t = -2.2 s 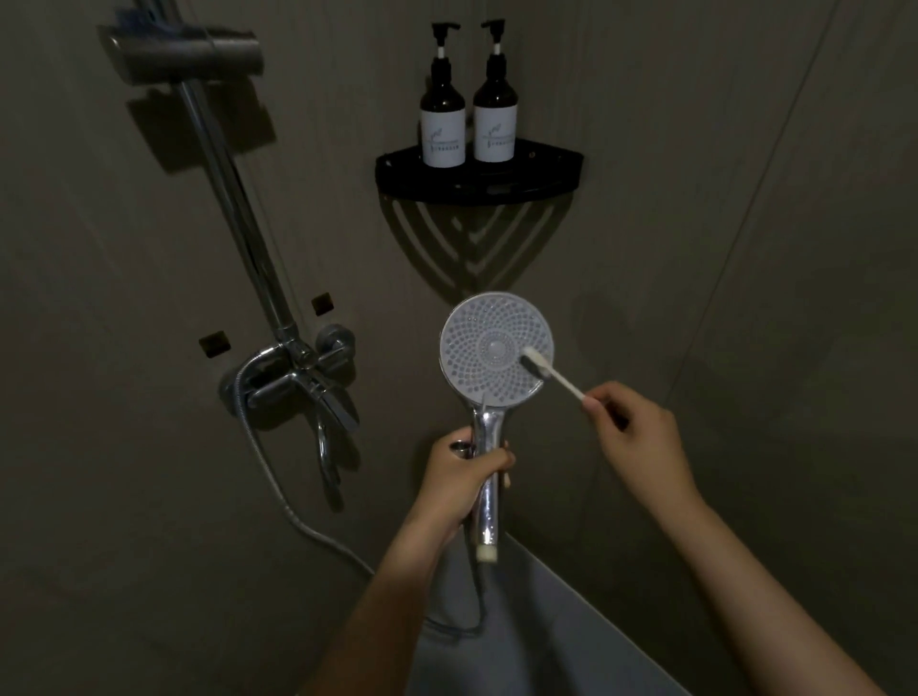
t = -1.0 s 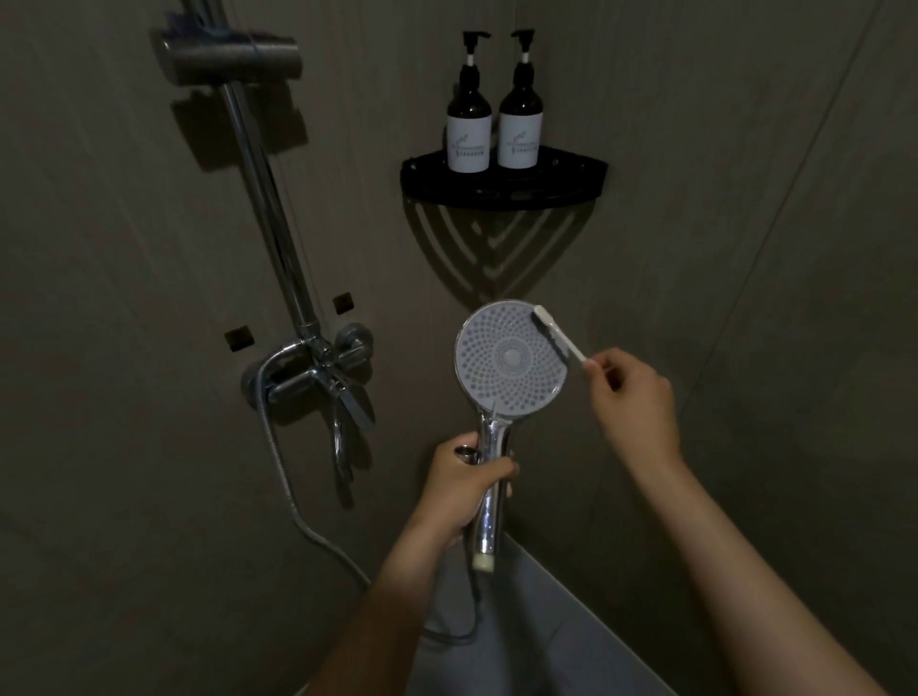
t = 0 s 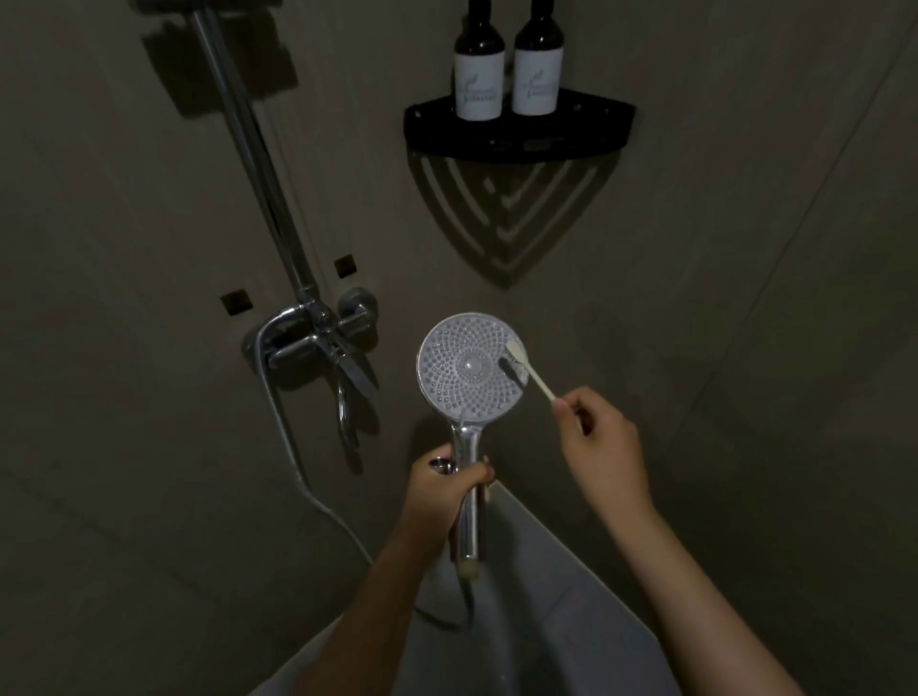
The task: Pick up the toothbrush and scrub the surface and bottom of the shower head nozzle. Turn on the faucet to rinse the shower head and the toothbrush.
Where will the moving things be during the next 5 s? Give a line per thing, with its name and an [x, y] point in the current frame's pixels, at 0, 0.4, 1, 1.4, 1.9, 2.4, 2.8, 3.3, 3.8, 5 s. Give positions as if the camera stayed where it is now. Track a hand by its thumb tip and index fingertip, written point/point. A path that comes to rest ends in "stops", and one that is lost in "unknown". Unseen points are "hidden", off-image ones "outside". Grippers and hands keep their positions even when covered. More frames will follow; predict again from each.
chrome handheld shower head: [470, 402] [423, 430] [392, 483] [404, 502] [382, 500] [376, 491] [375, 494] [385, 505] [381, 516] [372, 522]
white toothbrush: [539, 382] [455, 401] [401, 409] [399, 407] [393, 381] [394, 376] [393, 379] [395, 385] [413, 415] [391, 490]
flexible metal shower hose: [333, 515] [321, 506] [303, 505] [317, 501] [314, 492] [303, 501] [311, 493] [312, 499] [315, 499] [307, 499]
left hand: [487, 474]/[487, 467] [450, 495]/[447, 487] [414, 537]/[410, 529] [423, 547]/[422, 539] [402, 537]/[399, 535] [396, 528]/[393, 530] [396, 530]/[393, 533] [402, 544]/[398, 540] [399, 554]/[397, 550] [384, 562]/[382, 557]
right hand: [557, 401]/[555, 419] [457, 427]/[464, 435] [402, 428]/[395, 445] [394, 420]/[385, 432] [384, 390]/[376, 400] [387, 384]/[377, 394] [385, 386]/[377, 396] [387, 393]/[378, 403] [409, 426]/[397, 437] [403, 493]/[401, 502]

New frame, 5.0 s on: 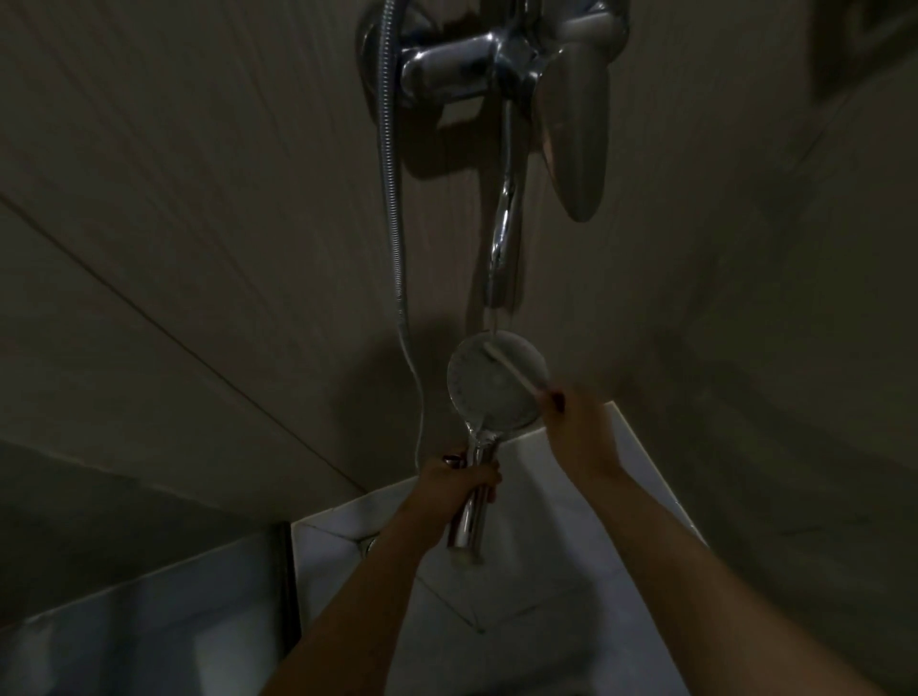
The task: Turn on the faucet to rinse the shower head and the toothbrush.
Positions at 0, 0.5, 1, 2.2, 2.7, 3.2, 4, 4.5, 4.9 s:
chrome handheld shower head: [491, 419] [492, 401] [482, 390] [495, 404] [494, 400] [508, 414] [519, 397] [537, 388] [546, 374]
white toothbrush: [528, 383] [526, 398] [568, 394] [580, 395] [606, 370] [675, 205] [596, 141] [577, 164] [572, 161]
left hand: [495, 478]/[496, 472] [507, 455]/[502, 460] [498, 440]/[496, 449] [498, 464]/[497, 461] [501, 461]/[498, 465] [516, 467]/[512, 467] [531, 458]/[525, 459] [539, 451]/[539, 449] [547, 438]/[547, 441]
right hand: [544, 393]/[538, 405] [549, 414]/[544, 424] [592, 414]/[591, 432] [597, 408]/[597, 431] [624, 389]/[615, 405] [666, 241]/[644, 263] [594, 181]/[583, 196] [579, 190]/[565, 213] [577, 184]/[567, 206]

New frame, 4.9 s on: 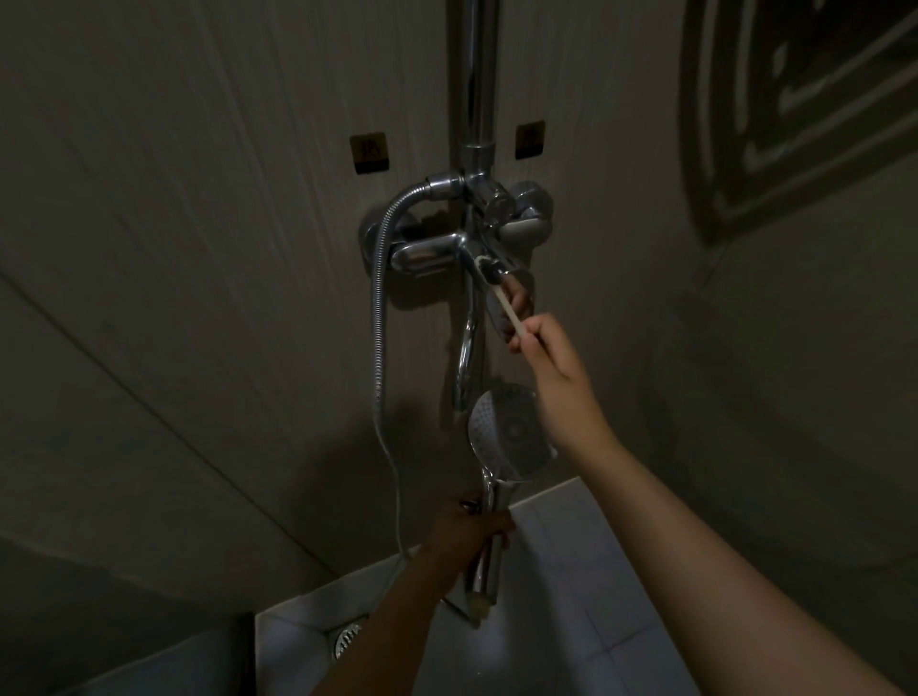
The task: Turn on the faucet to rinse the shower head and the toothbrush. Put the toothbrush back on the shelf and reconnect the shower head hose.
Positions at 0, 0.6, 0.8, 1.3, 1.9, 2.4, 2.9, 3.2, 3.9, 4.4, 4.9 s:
chrome handheld shower head: [505, 468] [530, 460] [578, 447] [730, 276] [815, 59] [726, 100] [729, 92] [752, 82] outside outside [876, 229]
white toothbrush: [514, 319] [546, 329] [610, 310] outside outside outside outside outside stops
flexible metal shower hose: [390, 462] [400, 458] [406, 455] [423, 428] [417, 161] [409, 190] [417, 250] [421, 253] [421, 187] [440, 423] [415, 469]
left hand: [507, 524]/[506, 528] [539, 522]/[534, 525] [592, 519]/[583, 505] [728, 380]/[732, 362] [806, 205]/[805, 183] [763, 218]/[714, 214] [748, 209]/[727, 195] [771, 205]/[746, 188] outside [912, 277]/outside [837, 350]/[850, 312]
right hand: [518, 333]/[511, 350] [552, 348]/[545, 366] [609, 332]/[606, 354] [908, 94]/[896, 104] outside outside outside outside outside [874, 203]/[839, 208] [799, 292]/[783, 277]

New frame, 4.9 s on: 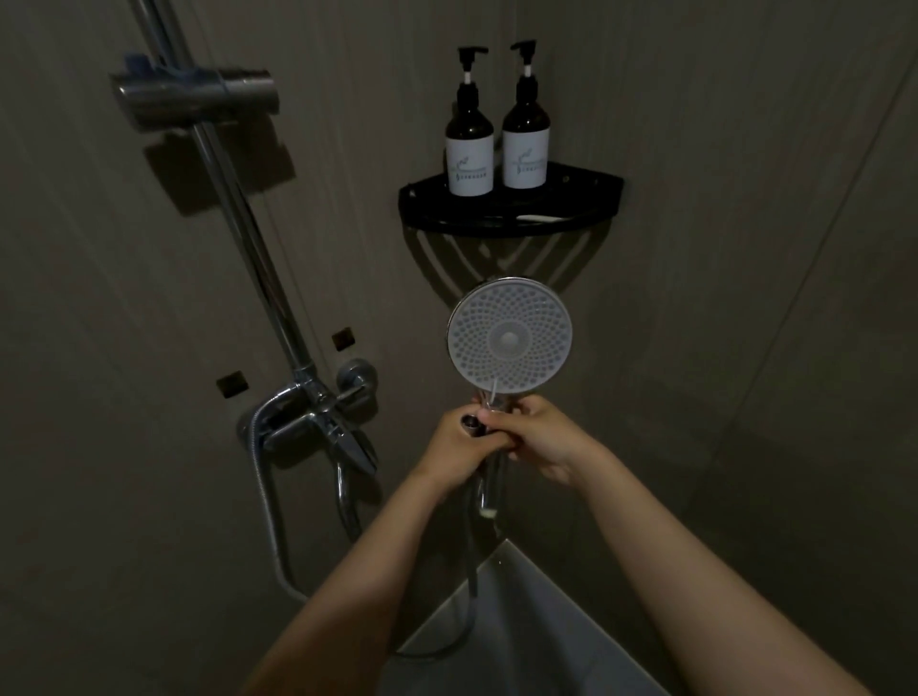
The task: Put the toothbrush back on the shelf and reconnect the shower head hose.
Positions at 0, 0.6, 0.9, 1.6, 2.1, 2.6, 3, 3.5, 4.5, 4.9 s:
chrome handheld shower head: [502, 376] [565, 322] [590, 333] [585, 353] [574, 362] [599, 367] [618, 375] [631, 379] [654, 373] [646, 367]
flexible metal shower hose: [294, 591] [312, 559] [294, 582] [320, 563] [296, 586] [296, 579] [298, 555] [293, 567] [298, 549] [288, 563]
left hand: [507, 439]/[512, 415] [468, 406]/[458, 435] [484, 452]/[478, 446] [488, 445]/[489, 440] [493, 455]/[495, 445] [489, 446]/[485, 432] [507, 452]/[507, 454] [525, 460]/[506, 456] [514, 427]/[523, 464] [510, 432]/[517, 455]
right hand: [477, 417]/[473, 408] [528, 347]/[516, 346] [548, 351]/[537, 345] [538, 371]/[535, 360] [527, 389]/[526, 379] [548, 385]/[545, 386] [569, 392]/[566, 395] [583, 393]/[573, 397] [603, 381]/[588, 381] [596, 379]/[580, 384]

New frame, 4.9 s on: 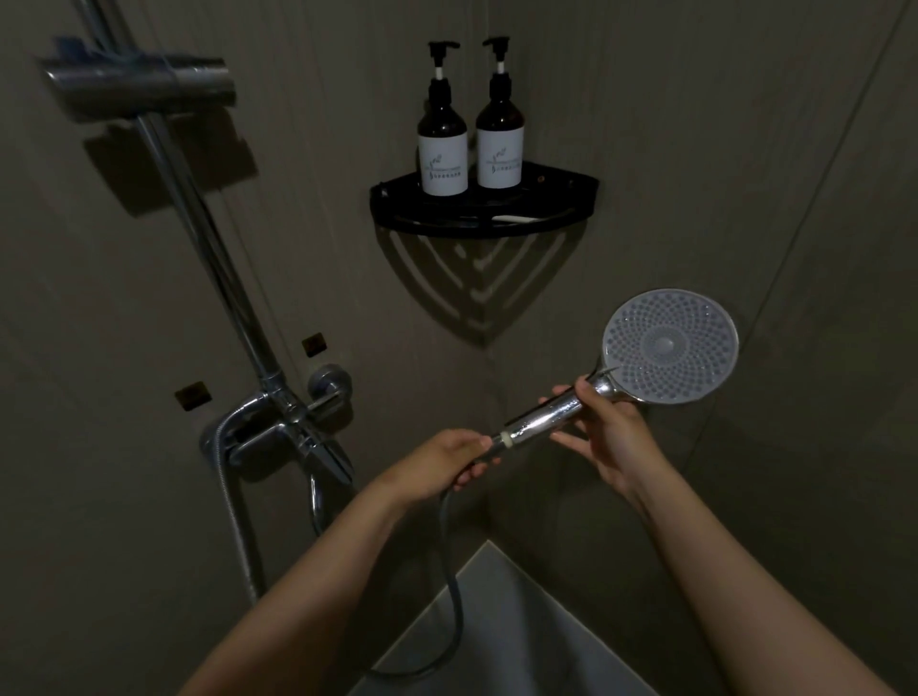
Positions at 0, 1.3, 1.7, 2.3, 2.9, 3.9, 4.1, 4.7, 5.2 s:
chrome handheld shower head: [624, 369] [629, 373] [627, 382] [639, 376] [629, 374] [629, 385] [628, 383] [633, 390] [635, 387]
left hand: [489, 438]/[497, 462] [494, 431]/[489, 449] [513, 433]/[499, 430] [482, 443]/[475, 442] [496, 448]/[496, 458] [502, 445]/[493, 446] [497, 451]/[487, 451] [509, 459]/[493, 447] [505, 438]/[501, 457]

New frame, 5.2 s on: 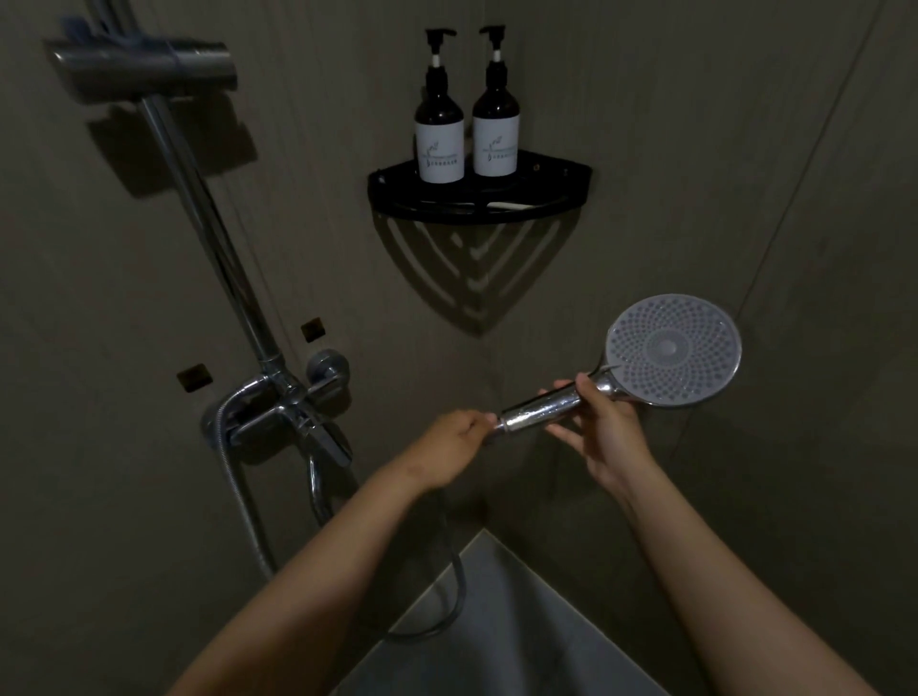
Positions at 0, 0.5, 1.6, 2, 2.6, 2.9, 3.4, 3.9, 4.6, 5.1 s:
chrome handheld shower head: [625, 369] [634, 374] [644, 376] [642, 376] [631, 381] [631, 383] [632, 386] [625, 385] [612, 389] [507, 392]
flexible metal shower hose: [268, 567] [268, 565] [283, 571] [277, 575] [278, 576] [285, 579] [290, 597] [292, 590] [294, 600] [284, 601]
left hand: [499, 418]/[496, 437] [508, 436]/[499, 437] [511, 439]/[499, 447] [514, 441]/[506, 465] [518, 456]/[510, 472] [522, 465]/[511, 470] [509, 469]/[485, 464] [512, 472]/[497, 461] [503, 481]/[489, 469] [473, 488]/[466, 492]
right hand: [575, 379]/[564, 377] [583, 382]/[569, 382] [593, 384]/[578, 383] [589, 386]/[576, 390] [580, 394]/[568, 394] [583, 397]/[571, 397] [582, 399]/[574, 397] [574, 400]/[566, 397] [563, 404]/[562, 402] [472, 419]/[469, 416]

